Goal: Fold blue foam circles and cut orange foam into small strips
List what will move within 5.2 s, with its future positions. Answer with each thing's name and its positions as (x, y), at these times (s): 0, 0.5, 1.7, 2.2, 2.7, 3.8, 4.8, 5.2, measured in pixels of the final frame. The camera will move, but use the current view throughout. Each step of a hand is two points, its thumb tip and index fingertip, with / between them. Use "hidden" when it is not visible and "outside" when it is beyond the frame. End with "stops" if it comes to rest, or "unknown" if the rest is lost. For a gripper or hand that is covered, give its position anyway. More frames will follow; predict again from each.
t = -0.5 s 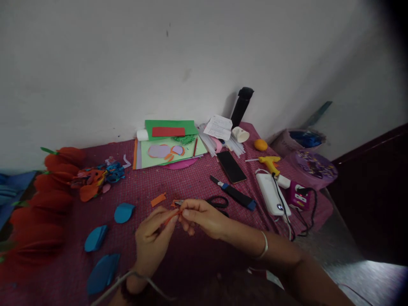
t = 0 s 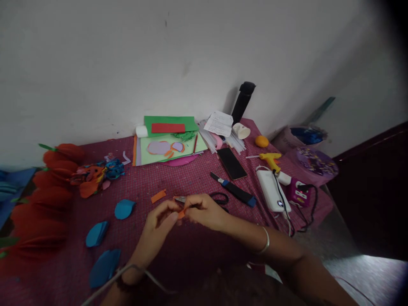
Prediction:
rounded orange foam cutout: (180, 214) (181, 198) (170, 151) (169, 154) stops
long orange foam strip: (154, 235) (154, 235) (154, 235) (154, 235) (154, 235) (156, 238) (160, 217) (165, 200)
left hand: (177, 211)/(180, 214) (145, 205)/(140, 222) (124, 208)/(125, 208) (117, 207)/(118, 207) (134, 205)/(134, 201) (160, 227)/(157, 234) (152, 208)/(150, 221) (158, 225)/(162, 215)
right hand: (184, 213)/(186, 218) (183, 195)/(188, 198) (173, 149)/(172, 153) (159, 194)/(156, 192) (153, 200)/(157, 201) (166, 217)/(156, 220) (165, 215)/(167, 217) (171, 204)/(174, 206)

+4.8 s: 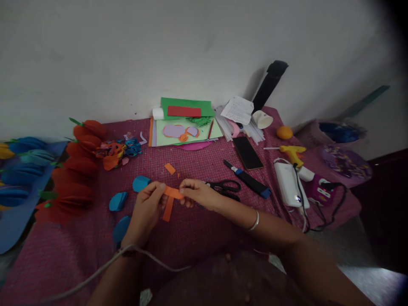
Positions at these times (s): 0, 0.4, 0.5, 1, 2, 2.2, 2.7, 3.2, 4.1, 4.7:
long orange foam strip: (173, 193) (178, 179) (179, 179) (176, 193) (177, 194) (178, 197) (177, 203) (180, 199) (180, 188) (177, 190)
left hand: (166, 184)/(165, 196) (170, 201)/(174, 193) (170, 205)/(178, 192) (173, 191)/(169, 195) (174, 199)/(170, 202) (173, 204)/(170, 209) (176, 194)/(183, 211) (182, 196)/(180, 209) (160, 189)/(159, 196) (173, 189)/(169, 194)
right hand: (178, 192)/(180, 194) (183, 184)/(186, 186) (184, 183)/(187, 185) (181, 193)/(184, 194) (186, 191)/(186, 192) (185, 194)/(187, 194) (189, 198)/(186, 202) (188, 196)/(184, 197) (186, 183)/(191, 189) (185, 183)/(184, 188)

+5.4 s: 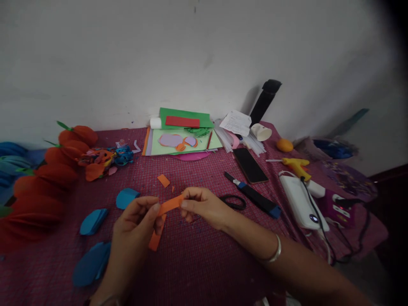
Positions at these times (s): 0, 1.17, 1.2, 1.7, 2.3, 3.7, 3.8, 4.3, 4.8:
black-handled scissors: (228, 201) (228, 201) (228, 201) (228, 201) (228, 201) (228, 201) (228, 201) (223, 204) (217, 243)
long orange foam strip: (170, 205) (174, 203) (175, 204) (175, 206) (181, 208) (189, 229) (188, 225) (175, 213) (175, 216)
left hand: (161, 207)/(158, 204) (170, 209)/(167, 209) (171, 210)/(168, 210) (174, 211)/(171, 216) (166, 209)/(169, 206) (191, 231)/(186, 242) (190, 230)/(183, 243) (180, 215)/(186, 220) (177, 216)/(182, 232)
right hand: (178, 204)/(182, 207) (175, 208)/(181, 205) (175, 208)/(180, 203) (176, 205)/(180, 205) (193, 209)/(196, 211) (195, 218)/(198, 220) (208, 203)/(208, 206) (233, 217)/(218, 199) (226, 280)/(200, 229)

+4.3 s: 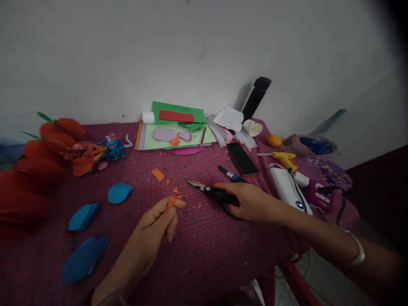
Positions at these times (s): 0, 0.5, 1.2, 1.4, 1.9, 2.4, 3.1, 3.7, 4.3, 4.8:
black-handled scissors: (218, 194) (214, 227) (210, 199) (211, 192) (222, 192) (225, 236) (211, 235) (217, 233) (240, 235) (235, 234)
long orange foam strip: (171, 203) (171, 206) (160, 213) (164, 210) (161, 210) (156, 200) (156, 200) (160, 209) (172, 219) (172, 218)
left hand: (176, 205)/(182, 210) (173, 205)/(178, 221) (167, 202)/(174, 207) (162, 194)/(173, 192) (163, 197)/(171, 196) (156, 192)/(155, 206) (155, 193)/(158, 202) (166, 208)/(163, 217) (175, 216)/(170, 227) (176, 216)/(171, 227)
right hand: (227, 206)/(213, 190) (222, 260)/(196, 218) (221, 210)/(208, 195) (224, 200)/(213, 190) (226, 200)/(221, 189) (243, 261)/(214, 242) (230, 259)/(201, 235) (242, 251)/(206, 233) (256, 249)/(220, 236) (248, 248)/(218, 235)

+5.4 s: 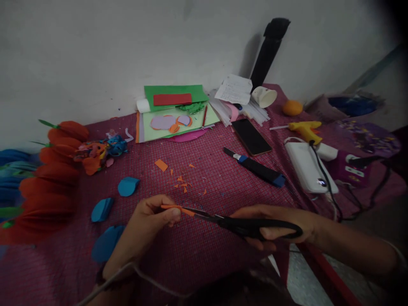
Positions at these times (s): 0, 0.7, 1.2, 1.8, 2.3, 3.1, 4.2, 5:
black-handled scissors: (239, 225) (241, 227) (243, 231) (243, 233) (243, 227) (239, 229) (234, 224) (239, 231)
long orange foam strip: (178, 209) (181, 213) (182, 224) (184, 225) (183, 212) (182, 214) (189, 210) (192, 218)
left hand: (180, 211)/(177, 215) (182, 217)/(174, 226) (182, 225)/(179, 235) (183, 226)/(178, 236) (179, 212)/(183, 220) (180, 204)/(183, 219) (181, 208)/(192, 222) (183, 215)/(185, 234)
right hand: (265, 236)/(228, 228) (264, 238)/(228, 228) (268, 239)/(232, 237) (263, 242)/(232, 237) (262, 242)/(231, 230) (258, 251)/(227, 228) (264, 232)/(232, 236) (263, 241)/(236, 242)

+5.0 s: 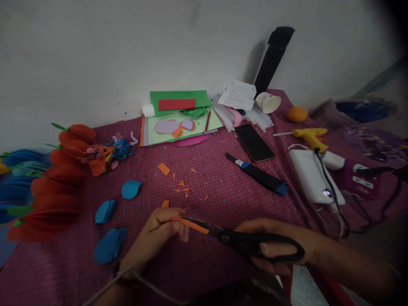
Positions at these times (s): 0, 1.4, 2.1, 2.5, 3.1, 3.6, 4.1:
black-handled scissors: (238, 241) (222, 233) (222, 231) (220, 231) (225, 233) (224, 232) (232, 201)
long orange foam strip: (192, 224) (184, 211) (184, 212) (185, 212) (189, 216) (190, 216) (176, 215)
left hand: (183, 221)/(185, 241) (191, 213)/(194, 221) (169, 200)/(173, 206) (170, 200)/(172, 213) (179, 208)/(177, 215) (180, 209)/(178, 216) (169, 205)/(166, 211)
right hand: (263, 252)/(235, 251) (244, 247)/(219, 242) (242, 243)/(219, 241) (242, 247)/(219, 242) (244, 247)/(218, 238) (243, 243)/(219, 234) (246, 209)/(234, 198)

